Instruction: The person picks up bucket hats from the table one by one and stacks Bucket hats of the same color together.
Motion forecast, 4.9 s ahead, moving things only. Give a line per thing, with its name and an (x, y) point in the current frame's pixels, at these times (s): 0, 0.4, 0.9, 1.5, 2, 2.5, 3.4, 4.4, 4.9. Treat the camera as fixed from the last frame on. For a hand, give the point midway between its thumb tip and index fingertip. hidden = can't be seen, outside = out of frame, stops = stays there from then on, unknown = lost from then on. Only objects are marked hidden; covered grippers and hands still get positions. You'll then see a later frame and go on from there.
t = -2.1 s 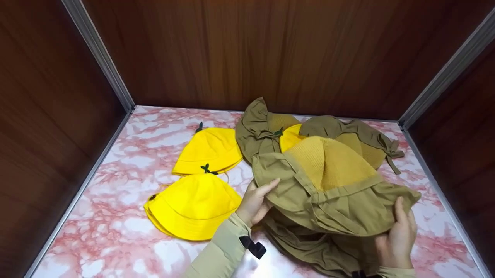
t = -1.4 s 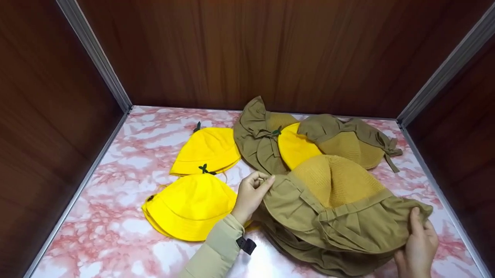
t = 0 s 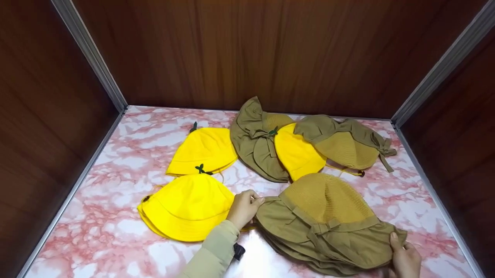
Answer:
left hand: (266, 197) (268, 198) (282, 182) (325, 204) (323, 206) (323, 207) (322, 207) (301, 164) (286, 157)
right hand: (394, 230) (393, 231) (398, 209) (327, 195) (322, 198) unknown

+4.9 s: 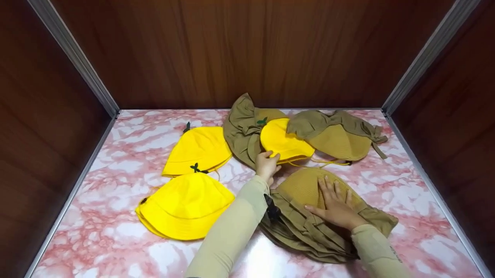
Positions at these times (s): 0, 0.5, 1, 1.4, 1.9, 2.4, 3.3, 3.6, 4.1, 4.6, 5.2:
yellow bucket hat with sprout: (285, 141) (278, 144) (271, 139) (264, 141) (258, 142) (252, 143) (247, 144) (248, 148) (248, 153) (242, 160) (224, 170)
left hand: (280, 151) (267, 154) (257, 142) (253, 141) (241, 140) (243, 138) (229, 146) (225, 149) (221, 154) (205, 160) (182, 169)
right hand: (317, 188) (318, 188) (305, 166) (291, 154) (285, 149) (281, 151) (276, 153) (284, 151) (291, 152) (286, 157) (272, 166)

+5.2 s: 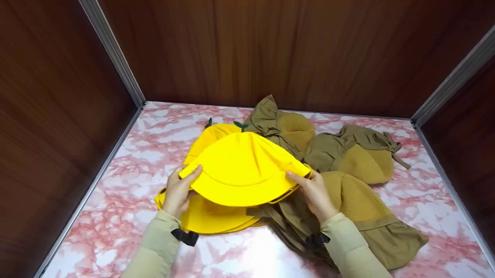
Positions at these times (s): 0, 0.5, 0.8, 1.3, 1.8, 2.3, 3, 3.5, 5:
yellow bucket hat with sprout: (244, 168) (228, 176) (219, 186) (213, 194) (212, 197) (213, 198) (217, 199) stops
yellow bucket hat with sprout: (207, 139) (207, 139) (207, 139) (207, 139) (207, 139) (207, 139) (207, 139) (221, 144) (228, 127)
left hand: (204, 163) (189, 166) (180, 174) (173, 185) (176, 188) (177, 189) (193, 153) (192, 152) (212, 123)
right hand: (293, 168) (282, 176) (273, 188) (262, 194) (256, 193) stops

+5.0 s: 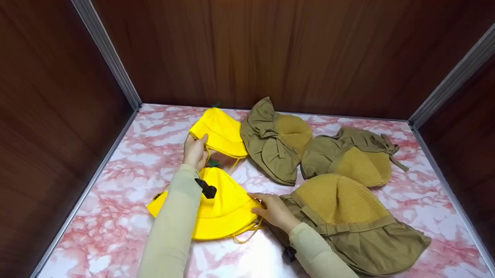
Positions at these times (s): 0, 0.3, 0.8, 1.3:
yellow bucket hat with sprout: (219, 134) (217, 126) (207, 107) (203, 91)
left hand: (208, 126) (208, 118) (198, 105) (195, 91)

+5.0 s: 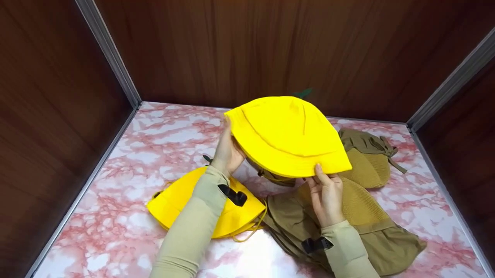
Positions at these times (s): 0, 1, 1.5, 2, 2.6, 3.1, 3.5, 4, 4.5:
yellow bucket hat with sprout: (287, 137) (286, 129) (284, 144) (265, 158) (230, 179) (213, 192) (210, 196) (211, 198) (211, 193)
left hand: (242, 112) (261, 125) (258, 144) (230, 157) (190, 169) (170, 183) (168, 190) (171, 191) (172, 184)
right hand: (322, 158) (309, 154) (312, 153) (294, 165) (266, 186) (259, 193) (260, 201) (262, 205) (261, 198)

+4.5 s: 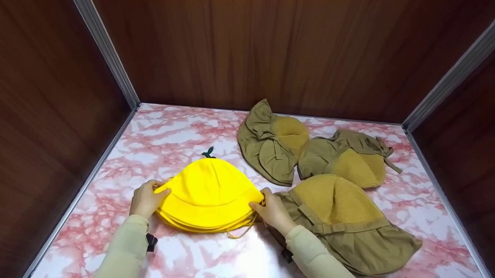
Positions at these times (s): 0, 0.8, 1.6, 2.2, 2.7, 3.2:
olive bucket hat with knit crown: (345, 157) (345, 157) (345, 157) (349, 157) (357, 159) (364, 150)
left hand: (170, 184) (187, 178) (253, 175) (270, 170) (275, 173) (274, 174)
right hand: (258, 197) (329, 176) (376, 173) (364, 169) (367, 159) (370, 152)

